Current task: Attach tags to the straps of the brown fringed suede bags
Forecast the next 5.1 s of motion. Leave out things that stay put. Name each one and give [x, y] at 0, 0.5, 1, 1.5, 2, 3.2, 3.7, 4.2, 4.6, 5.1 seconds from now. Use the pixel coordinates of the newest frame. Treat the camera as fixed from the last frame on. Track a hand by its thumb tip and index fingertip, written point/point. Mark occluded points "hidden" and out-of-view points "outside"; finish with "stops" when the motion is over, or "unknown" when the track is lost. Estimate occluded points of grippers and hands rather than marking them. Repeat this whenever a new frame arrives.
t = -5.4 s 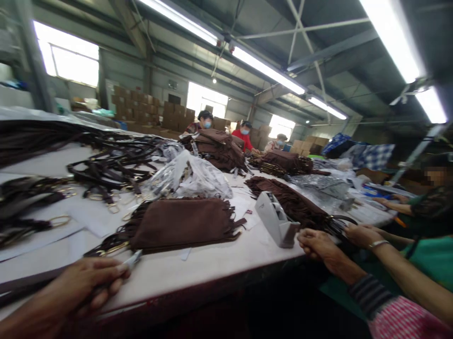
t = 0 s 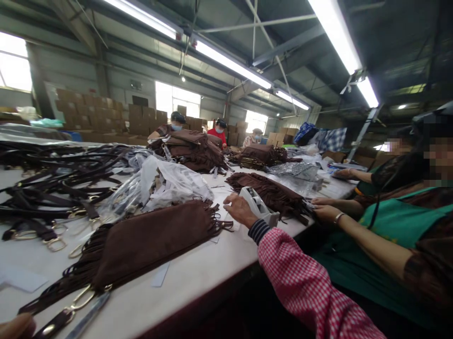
brown fringed suede bag with wrist strap: [155, 235] [161, 232] [161, 232] [161, 232] [161, 232] [166, 236] [159, 242] [160, 241] [161, 239] [170, 233]
translucent plastic strap sleeve: hidden hidden [192, 221] [110, 335] outside hidden hidden hidden hidden hidden
right hand: [223, 209]/[221, 208] [224, 206]/[227, 211] [194, 234]/[193, 243] outside outside outside unknown

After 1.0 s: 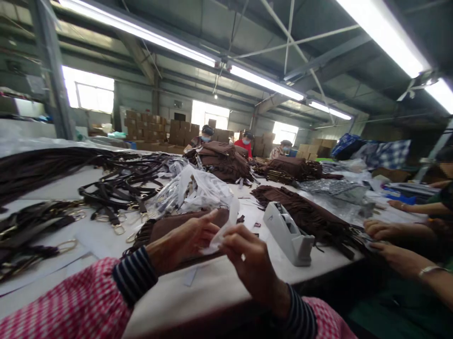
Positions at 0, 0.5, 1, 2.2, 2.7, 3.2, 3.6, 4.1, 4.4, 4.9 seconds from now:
brown fringed suede bag with wrist strap: [188, 226] [188, 226] [188, 226] [197, 239] [191, 243] [192, 242] [192, 241] [199, 237] stops
translucent plastic strap sleeve: [224, 229] [157, 315] outside hidden hidden outside outside outside outside outside
left hand: [217, 215]/[219, 234] [160, 315]/[156, 326] outside outside unknown
right hand: [226, 242]/[223, 250] outside outside outside outside outside outside [106, 298]/[101, 295] [110, 295]/[112, 294] [107, 301]/[116, 297]

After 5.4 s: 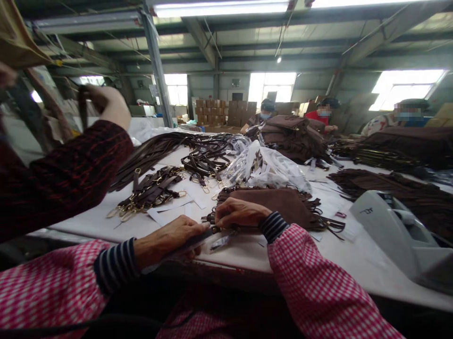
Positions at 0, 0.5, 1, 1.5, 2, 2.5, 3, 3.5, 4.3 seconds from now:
translucent plastic strap sleeve: [173, 252] [161, 256] [176, 247] [197, 237] [186, 246] [186, 243] [183, 243] [183, 241] [195, 240]
left hand: [213, 224]/[201, 249] [202, 241]/[194, 255] [220, 235]/[209, 241] [231, 228]/[215, 235] [225, 229]/[212, 240] [217, 232]/[209, 235] [208, 231]/[202, 233] [204, 228]/[201, 233] [194, 240]/[201, 240]
right hand: [218, 228]/[220, 229] [218, 228]/[220, 230] [224, 221]/[216, 216] [231, 216]/[224, 211] [221, 223]/[213, 214] [213, 227]/[216, 229] [214, 227]/[213, 223] [210, 227]/[210, 229] [215, 238]/[217, 238]

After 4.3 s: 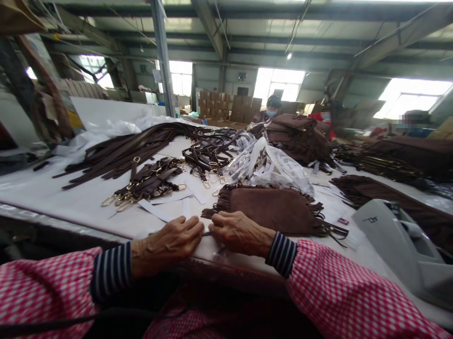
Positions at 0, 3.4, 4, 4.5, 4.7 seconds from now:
brown fringed suede bag with wrist strap: [269, 210] [263, 210] [258, 208] [260, 207] [262, 209]
translucent plastic strap sleeve: [195, 236] [175, 258] [175, 262] stops
left hand: [194, 236]/[200, 237] [212, 225]/[206, 235] stops

